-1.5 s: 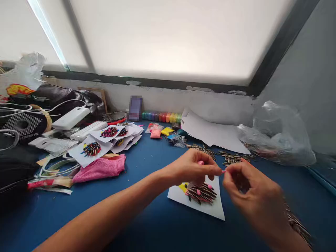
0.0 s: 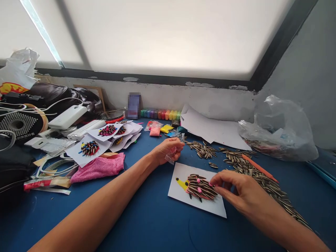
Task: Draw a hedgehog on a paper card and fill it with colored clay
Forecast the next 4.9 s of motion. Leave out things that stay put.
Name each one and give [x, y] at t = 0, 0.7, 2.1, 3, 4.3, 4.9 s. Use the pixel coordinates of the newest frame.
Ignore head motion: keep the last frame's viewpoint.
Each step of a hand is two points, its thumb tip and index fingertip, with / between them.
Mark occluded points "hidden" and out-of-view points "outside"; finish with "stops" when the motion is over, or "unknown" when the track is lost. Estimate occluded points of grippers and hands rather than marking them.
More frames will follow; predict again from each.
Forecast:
small pink clay ball: [213, 185] hidden hidden hidden [202, 188] [202, 188]
right hand: [213, 185]/[209, 190] [208, 186]/[209, 195] [216, 174]/[217, 181] [213, 179]/[213, 190] [208, 187]/[200, 194] [211, 188]/[200, 192]

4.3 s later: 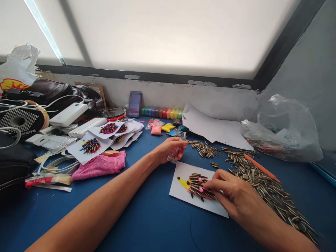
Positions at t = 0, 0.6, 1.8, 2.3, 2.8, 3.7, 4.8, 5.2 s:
small clear bag of pink clay: [173, 156] [173, 156] [173, 156] [173, 156] [194, 179] hidden [183, 146] [187, 142]
left hand: [191, 142]/[180, 146] [190, 142]/[180, 146] [190, 143]/[180, 146] [192, 142]/[181, 146] [232, 159]/[217, 173] [240, 153]/[224, 181] [197, 128]/[196, 140] [198, 125]/[200, 136]
right hand: [210, 186]/[202, 193] [213, 188]/[202, 192] [210, 186]/[210, 194] [215, 180]/[216, 187] [217, 172]/[212, 171] [236, 167]/[236, 179] [221, 169]/[225, 188] [221, 170]/[222, 179]

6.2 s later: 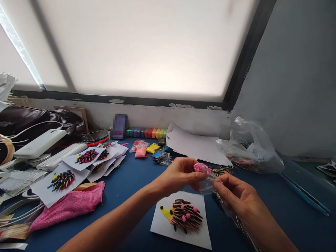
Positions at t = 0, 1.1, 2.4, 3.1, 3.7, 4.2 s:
small clear bag of pink clay: [205, 175] [208, 174] [206, 182] [202, 188] [206, 180] [203, 180]
left hand: [211, 174]/[206, 176] [196, 174]/[195, 159] [201, 184]/[202, 193] [201, 184]/[200, 192] [206, 179]/[204, 187] [206, 179]/[200, 178]
right hand: [212, 179]/[215, 190] [213, 178]/[212, 184] [213, 191]/[205, 188] [208, 188]/[202, 186] [209, 186]/[205, 184] [215, 183]/[213, 176]

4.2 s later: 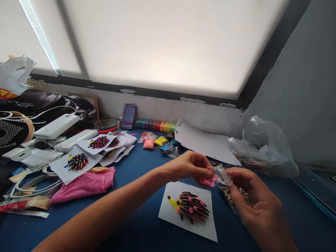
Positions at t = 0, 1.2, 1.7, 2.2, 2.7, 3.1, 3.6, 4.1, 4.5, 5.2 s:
hedgehog card with seeds and pink dots: [189, 209] [189, 209] [189, 209] [189, 209] [188, 210] [188, 210] [189, 205] [189, 200] [194, 190] [159, 151]
small clear bag of pink clay: [216, 177] [206, 172] [169, 155] [165, 159] [156, 152] stops
small pink clay ball: [195, 208] [195, 208] [195, 208] [195, 208] [195, 208] [195, 208] [195, 204] [194, 198] [200, 189] hidden
left hand: [221, 176]/[212, 175] [211, 162]/[209, 166] [173, 147]/[170, 150] [168, 149]/[168, 153] [169, 181]/[168, 178] [169, 181]/[168, 180] [170, 175]/[170, 174] [172, 175]/[174, 174] [174, 157]/[174, 162] [175, 160]/[179, 158]
right hand: [228, 182]/[226, 174] [221, 178]/[215, 182] [216, 183]/[216, 192] [213, 191]/[209, 193] [208, 193]/[209, 201] [204, 198]/[214, 210] [202, 195]/[211, 203] [200, 196]/[201, 202] [206, 196]/[206, 194] [171, 149]/[170, 150]

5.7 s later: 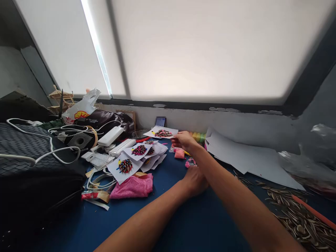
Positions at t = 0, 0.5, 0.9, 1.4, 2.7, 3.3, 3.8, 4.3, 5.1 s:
hedgehog card with seeds and pink dots: [161, 133] [150, 141] stops
blank white paper sheet: hidden hidden [229, 154] [229, 153] [221, 197] [215, 208] [232, 215] [227, 224] [231, 220]
right hand: [168, 131]/[168, 132] [155, 137]/[156, 138] [172, 139]/[174, 137] [230, 164]/[232, 158] [234, 223]/[225, 229] [259, 242]/[237, 236] [269, 229]/[242, 212] [263, 239]/[234, 216] [251, 238]/[240, 232]

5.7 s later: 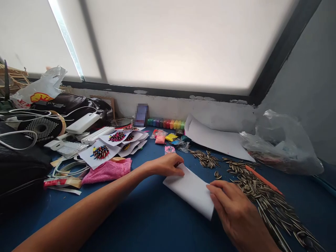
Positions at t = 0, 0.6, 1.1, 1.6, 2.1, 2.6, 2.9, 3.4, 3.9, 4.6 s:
blank white paper sheet: [190, 190] [192, 187] [198, 194] [200, 200] [202, 200] [209, 187] [214, 202] [216, 205] [217, 210] [218, 208]
left hand: [182, 174]/[176, 170] [186, 169]/[187, 164] [204, 197]/[209, 184] [202, 198]/[209, 184] [203, 193]/[208, 178] [212, 174]/[207, 176] [220, 186]/[211, 187] [214, 182]/[211, 189] [212, 185]/[207, 193] [217, 184]/[212, 190]
right hand: [213, 195]/[206, 187] [198, 212]/[192, 194] [196, 218]/[194, 199] [214, 190]/[215, 190] [215, 187]/[217, 196] [224, 181]/[219, 180] [228, 180]/[220, 182] [230, 178]/[221, 183] [228, 179]/[224, 187] [228, 180]/[231, 191]

